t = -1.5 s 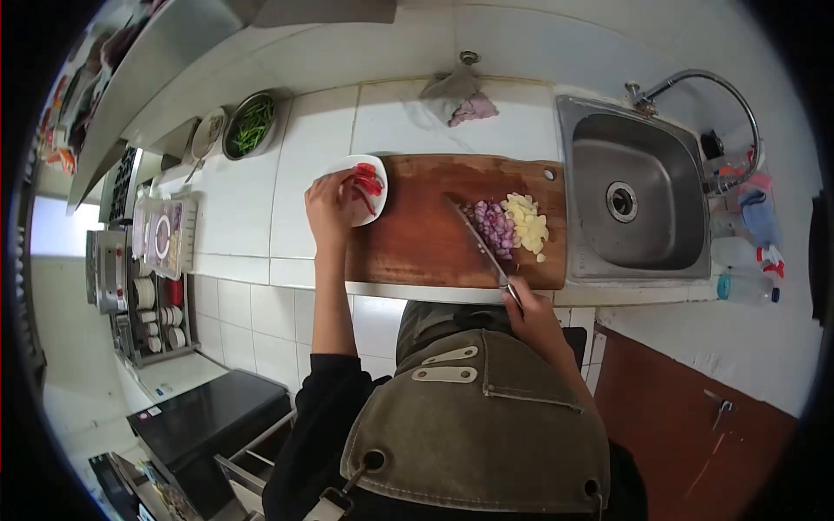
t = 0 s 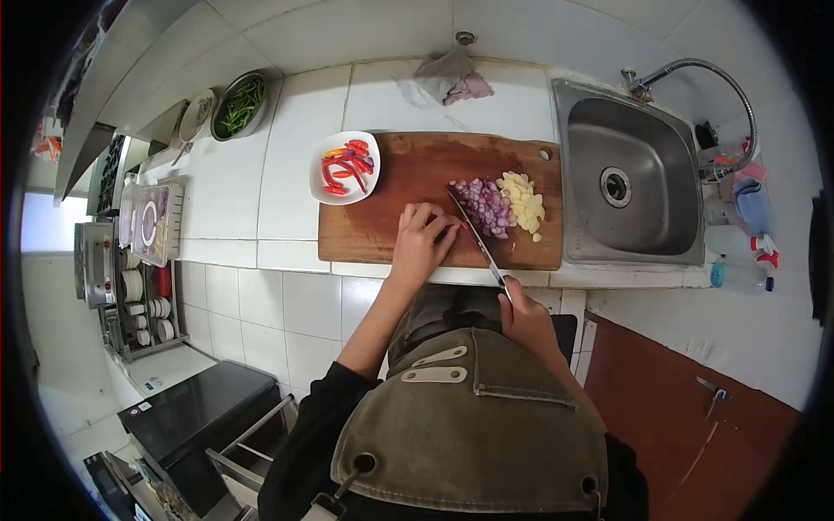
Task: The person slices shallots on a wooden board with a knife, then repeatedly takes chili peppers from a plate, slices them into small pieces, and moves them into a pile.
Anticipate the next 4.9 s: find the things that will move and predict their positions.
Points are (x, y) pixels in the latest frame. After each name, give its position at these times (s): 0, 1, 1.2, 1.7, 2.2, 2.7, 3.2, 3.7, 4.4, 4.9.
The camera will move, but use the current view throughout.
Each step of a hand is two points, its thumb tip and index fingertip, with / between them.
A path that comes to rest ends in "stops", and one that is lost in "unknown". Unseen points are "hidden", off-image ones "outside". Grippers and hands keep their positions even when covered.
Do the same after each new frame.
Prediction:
kitchen knife: (483, 246) (475, 234) (479, 230) (484, 233) (478, 238) (479, 237) (485, 241) (494, 231) (484, 249) (476, 242)
long curved red chili: (440, 221) (438, 216) (439, 216) (438, 216) (422, 211) (412, 200) stops
purple shallot piece: (369, 160) (369, 160) (369, 160) (369, 160) (369, 160) hidden hidden hidden (385, 175) (449, 232)
left hand: (452, 230)/(453, 223) (438, 229)/(453, 222) (440, 226)/(452, 220) (433, 225)/(443, 214) (417, 223)/(429, 210) (357, 175)/(363, 164) (356, 160)/(352, 154) (370, 163)/(368, 158) (386, 172)/(382, 164) (447, 236)/(446, 226)
right hand: (499, 297)/(504, 280) (494, 280)/(497, 267) (497, 277)/(499, 265) (505, 287)/(509, 276) (500, 290)/(501, 273) (498, 291)/(502, 276) (503, 296)/(508, 281) (514, 292)/(516, 279) (505, 297)/(510, 286) (496, 293)/(501, 281)

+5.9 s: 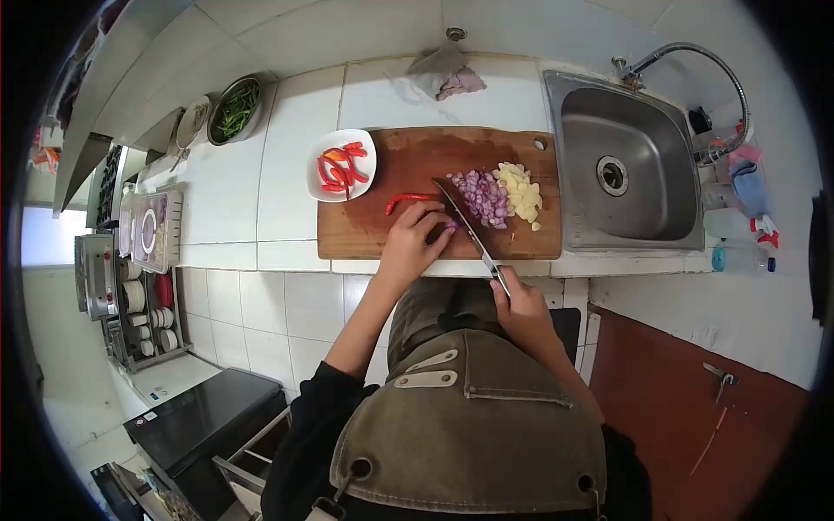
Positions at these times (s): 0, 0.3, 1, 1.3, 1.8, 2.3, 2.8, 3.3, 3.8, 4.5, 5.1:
kitchen knife: (474, 236) (475, 235) (471, 228) (470, 235) (465, 231) (461, 219) (457, 211) (461, 224) (459, 224) (459, 222) (453, 214)
right hand: (494, 285)/(498, 276) (496, 284)/(499, 277) (480, 277)/(488, 270) (475, 283)/(485, 274) (468, 275)/(477, 273) (468, 269)/(476, 265) (464, 262)/(472, 256) (466, 278)/(475, 272) (464, 276)/(474, 272) (463, 275)/(471, 270) (458, 267)/(466, 261)

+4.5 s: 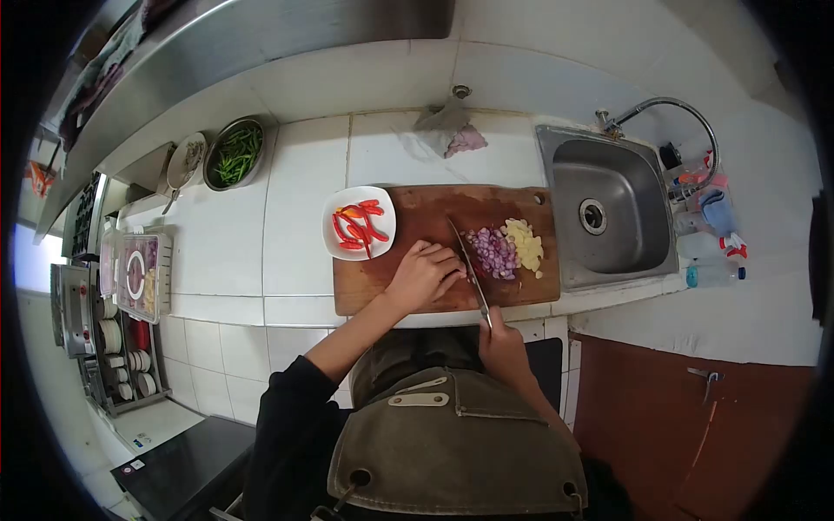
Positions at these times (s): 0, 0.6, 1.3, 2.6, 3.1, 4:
left hand: (460, 276)/(457, 271) (458, 276)/(457, 272) (458, 276)/(457, 271) (456, 275)/(458, 270) (459, 270)/(463, 264) (467, 282)/(475, 246)
right hand: (481, 324)/(487, 318) (477, 317)/(483, 311) (475, 307)/(482, 304) (478, 320)/(484, 317) (486, 303)/(493, 298) (485, 316)/(501, 293)

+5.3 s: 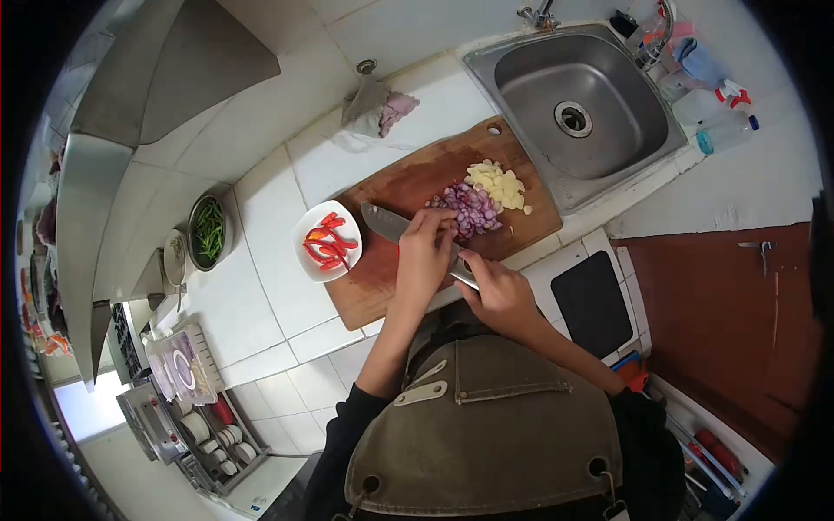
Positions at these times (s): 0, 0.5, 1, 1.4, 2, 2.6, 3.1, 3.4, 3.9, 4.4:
kitchen knife: (424, 244) (453, 253) (472, 228) (462, 244) (457, 252) (458, 247) (459, 255) (462, 258) (466, 261) (458, 255)
long curved red chili: (402, 235) (402, 235) (402, 235) (385, 251) (392, 257) (402, 250) (404, 258) stops
left hand: (452, 231)/(450, 215) (406, 217)/(403, 206) (373, 229)/(371, 216) (406, 250)/(400, 235) (404, 258)/(403, 243) (419, 248)/(420, 238) (427, 251)/(420, 246) (426, 253)/(423, 248) stops
right hand: (462, 284)/(465, 253) (481, 291)/(488, 259) (498, 281)/(500, 266) (491, 288)/(492, 276) (490, 291)/(490, 276) (489, 289)/(490, 275) (491, 300)/(492, 285) (496, 304)/(496, 287) (497, 308)/(498, 288) (483, 297)/(487, 286)

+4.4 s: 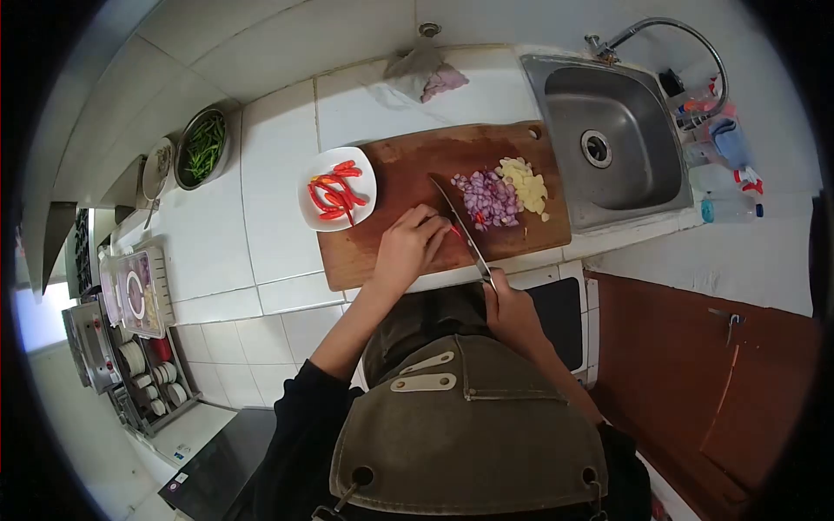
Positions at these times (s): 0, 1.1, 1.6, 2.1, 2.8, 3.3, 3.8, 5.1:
kitchen knife: (469, 241) (465, 244) (454, 230) (462, 232) (450, 221) (456, 234) (458, 222) (455, 219)
long curved red chili: (440, 225) (431, 226) (431, 227) (432, 224) (428, 222) (430, 223) (433, 223) (427, 209)
left hand: (443, 233)/(443, 226) (439, 232)/(439, 227) (437, 234)/(440, 225) (430, 232)/(433, 224) (433, 231)/(434, 224) (432, 231)/(432, 225) (430, 233)/(431, 226) (417, 212)/(422, 201)
right hand: (485, 289)/(490, 279) (485, 292)/(491, 280) (478, 275)/(482, 267) (481, 278)/(486, 270) (472, 267)/(475, 258) (481, 281)/(484, 271) (478, 269)/(483, 261) (471, 262)/(475, 255)

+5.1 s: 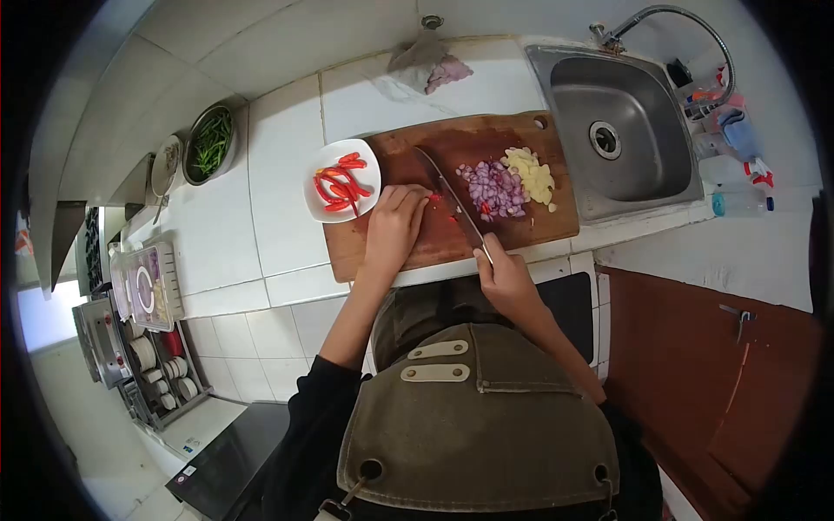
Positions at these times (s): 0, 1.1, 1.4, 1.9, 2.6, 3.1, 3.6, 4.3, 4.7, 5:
kitchen knife: (460, 210) (459, 226) (445, 201) (454, 225) (471, 225) (498, 205) (463, 239) (485, 192) (491, 205) (467, 234)
long curved red chili: (431, 199) (440, 219) (438, 220) (439, 218) (444, 211) (469, 202) stops
red chili pepper: hidden hidden hidden hidden (343, 176) (343, 176) (343, 176) (342, 184) (346, 184) (394, 199)
left hand: (422, 203)/(427, 192) (432, 222)/(433, 216) (431, 224)/(431, 218) (433, 225)/(433, 219) (419, 200)/(420, 191) (353, 199)/(353, 191) (312, 204)/(310, 196) (341, 186)/(346, 177) (361, 195)/(362, 191) (393, 203)/(403, 195)
right hand: (476, 252)/(481, 246) (482, 274)/(488, 260) (458, 242)/(466, 233) (473, 271)/(478, 262) (487, 271)/(495, 263) (509, 258)/(516, 256) (485, 283)/(493, 269) (504, 244)/(508, 236) (508, 261)/(511, 250) (489, 281)/(497, 274)

